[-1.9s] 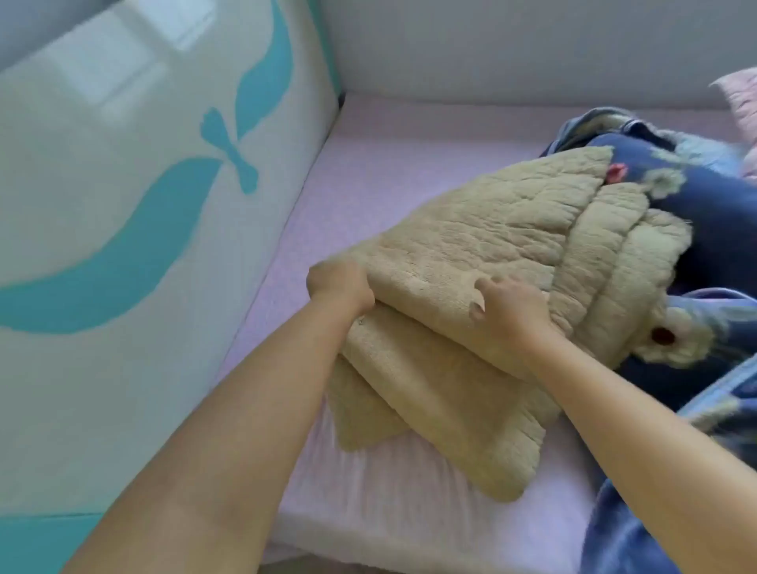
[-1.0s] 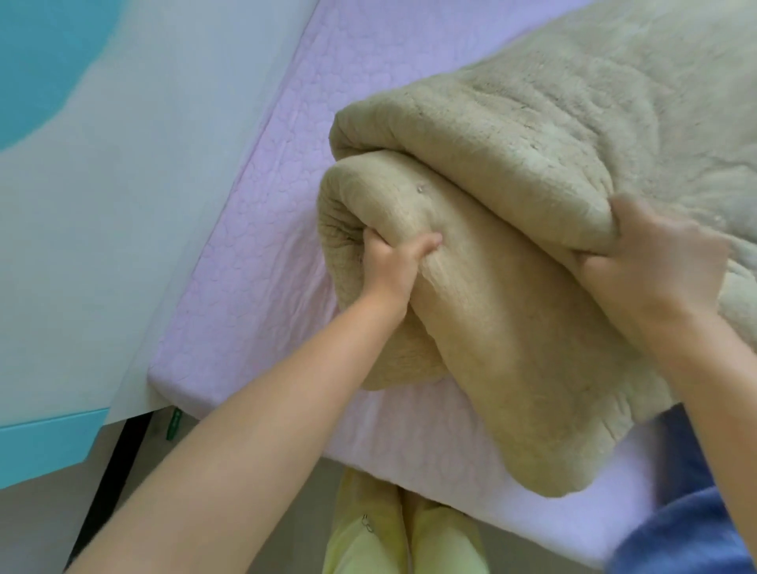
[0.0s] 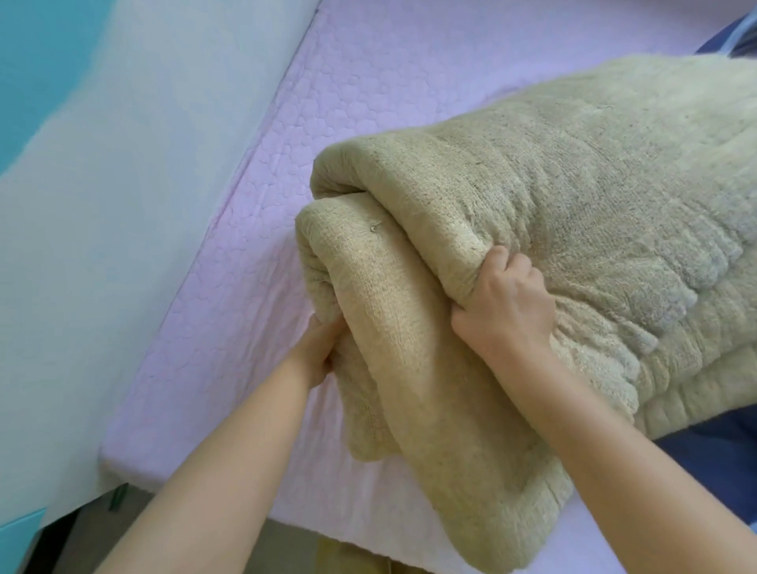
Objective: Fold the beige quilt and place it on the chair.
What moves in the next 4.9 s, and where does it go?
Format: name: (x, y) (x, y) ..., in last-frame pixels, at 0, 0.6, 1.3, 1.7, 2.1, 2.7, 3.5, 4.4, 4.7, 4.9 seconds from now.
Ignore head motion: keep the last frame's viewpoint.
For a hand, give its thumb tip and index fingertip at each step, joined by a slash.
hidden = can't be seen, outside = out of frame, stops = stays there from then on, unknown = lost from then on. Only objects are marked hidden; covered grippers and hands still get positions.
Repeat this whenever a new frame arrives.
beige quilt: (532, 260) (595, 310) hidden hidden hidden hidden hidden hidden hidden hidden
left hand: (362, 308)/(344, 316) (498, 307)/(432, 260) unknown
right hand: (465, 297)/(497, 244) (648, 277)/(675, 233) unknown

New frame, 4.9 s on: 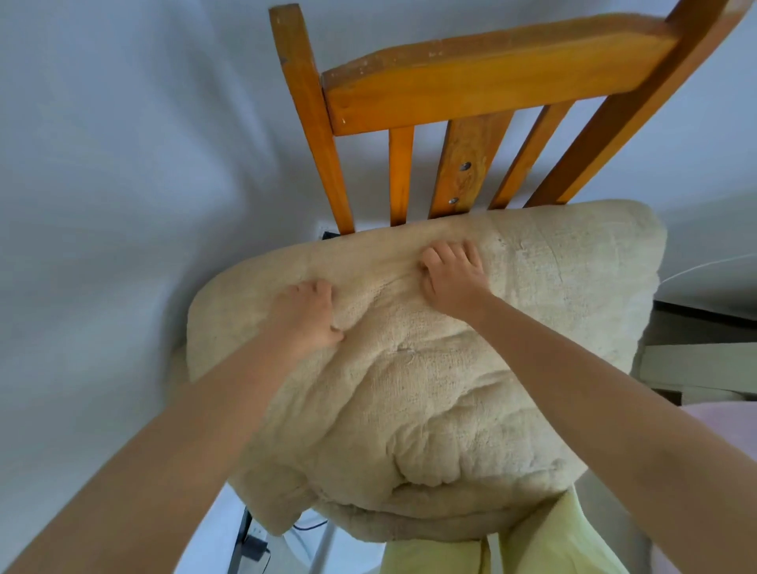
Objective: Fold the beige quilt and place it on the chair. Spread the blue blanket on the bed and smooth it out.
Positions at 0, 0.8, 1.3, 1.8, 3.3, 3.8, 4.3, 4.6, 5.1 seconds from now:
beige quilt: (426, 367) (649, 490) hidden hidden hidden hidden hidden hidden hidden
left hand: (341, 331)/(320, 291) outside unknown
right hand: (421, 267)/(421, 266) outside unknown

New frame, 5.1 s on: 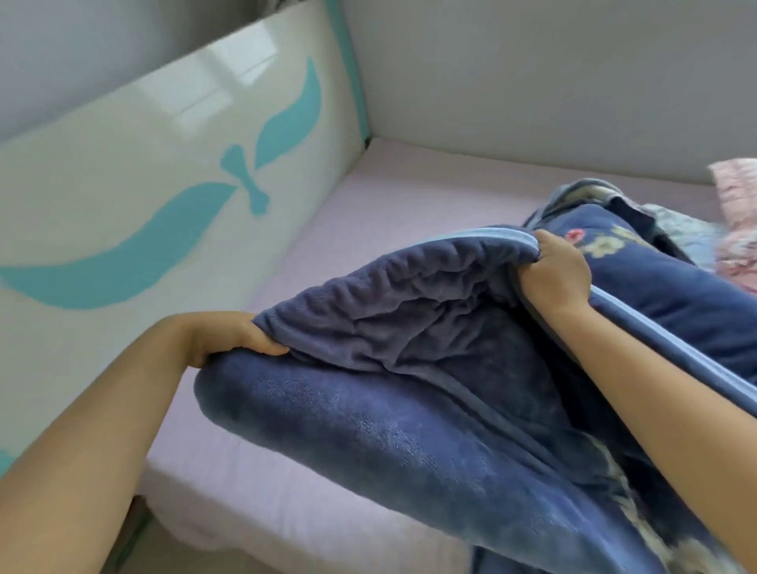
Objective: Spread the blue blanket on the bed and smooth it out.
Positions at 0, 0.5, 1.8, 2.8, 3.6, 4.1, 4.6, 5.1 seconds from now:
blue floral blanket: (520, 402) (168, 380) (384, 425) (306, 228) (373, 292) (364, 285) (372, 262) (383, 251)
left hand: (286, 365)/(301, 362) (38, 395)/(59, 400) (314, 427)/(318, 436) (263, 208)/(283, 221) (322, 294)/(319, 281) (339, 266)/(339, 259) (339, 271)/(337, 263) (346, 248)/(343, 247)
right hand: (519, 244)/(519, 246) (224, 250)/(221, 249) (418, 391)/(427, 345) (340, 149)/(357, 138) (354, 304)/(363, 289) (359, 286)/(366, 280) (387, 217)/(396, 203) (391, 226)/(403, 224)

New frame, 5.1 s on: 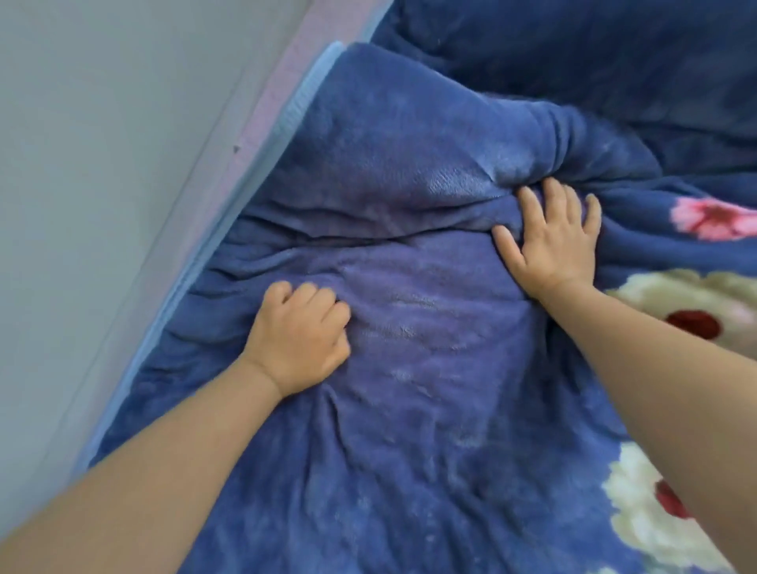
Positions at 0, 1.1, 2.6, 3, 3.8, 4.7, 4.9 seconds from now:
blue floral blanket: (461, 320) (571, 166) (627, 42) (608, 41) (560, 48) (518, 125) (505, 185)
left hand: (340, 323)/(329, 317) (463, 100)/(433, 117) (557, 37)/(544, 1) (500, 11)/outside (491, 11)/outside (485, 133)/(484, 104) (477, 177)/(465, 143)
right hand: (496, 229)/(521, 193) (491, 221)/(518, 188) outside outside (553, 76)/(565, 78) (553, 69)/(568, 62) (555, 70)/(573, 47)

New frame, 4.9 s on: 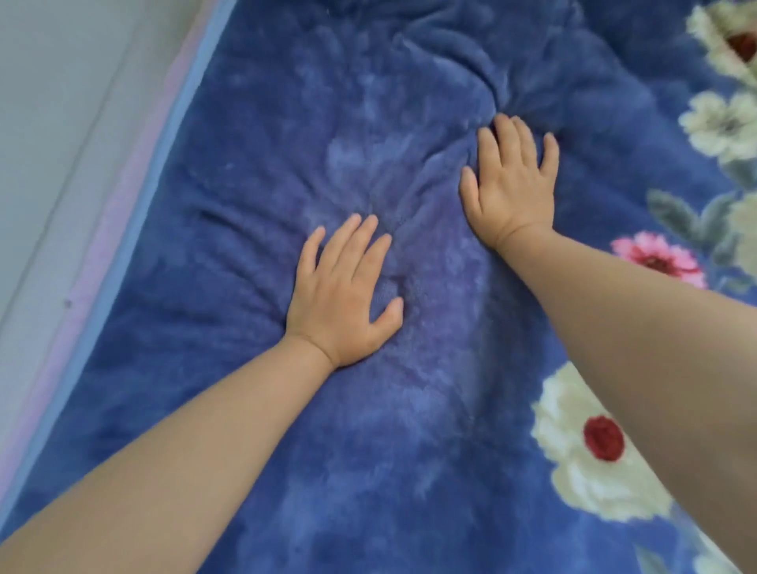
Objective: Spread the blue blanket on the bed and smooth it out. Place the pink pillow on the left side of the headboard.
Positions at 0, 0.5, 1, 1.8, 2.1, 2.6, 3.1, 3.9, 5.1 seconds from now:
blue floral blanket: (426, 296) (467, 367) (432, 469) outside outside outside outside hidden hidden
left hand: (389, 302)/(374, 251) (380, 260)/(367, 216) (386, 333)/(382, 278) outside outside outside outside unknown
right hand: (466, 167)/(485, 130) (434, 458)/(457, 407) (417, 460)/(448, 406) outside outside outside outside unknown

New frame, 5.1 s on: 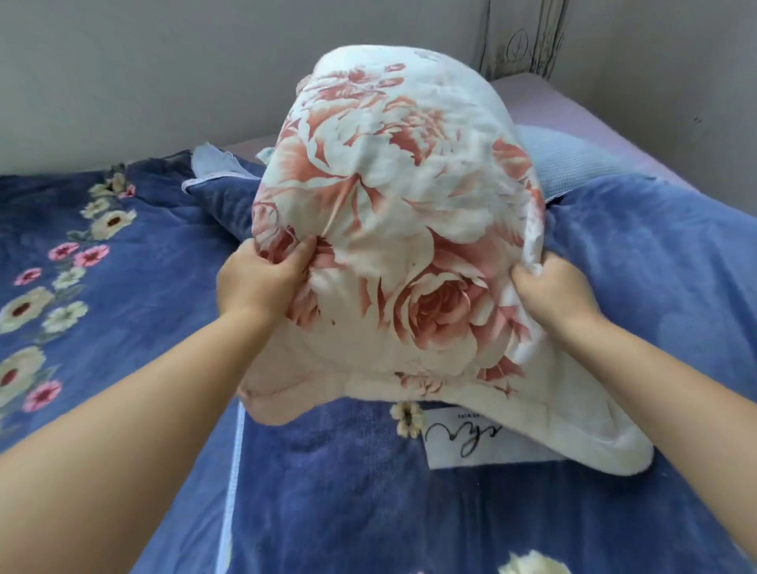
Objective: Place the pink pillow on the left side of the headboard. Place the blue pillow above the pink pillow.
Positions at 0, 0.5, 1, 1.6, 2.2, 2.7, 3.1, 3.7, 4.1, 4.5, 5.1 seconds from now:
pink floral pillow: (408, 243) (385, 262) (381, 292) outside hidden hidden outside outside outside outside hidden
left hand: (313, 230)/(282, 245) (300, 316)/(275, 321) (294, 267)/(276, 275) outside unknown
right hand: (518, 266)/(518, 273) (510, 270)/(525, 290) (477, 262)/(495, 289) outside/(80, 566) outside outside outside outside outside (103, 441)/(166, 367) (354, 394)/(367, 347)

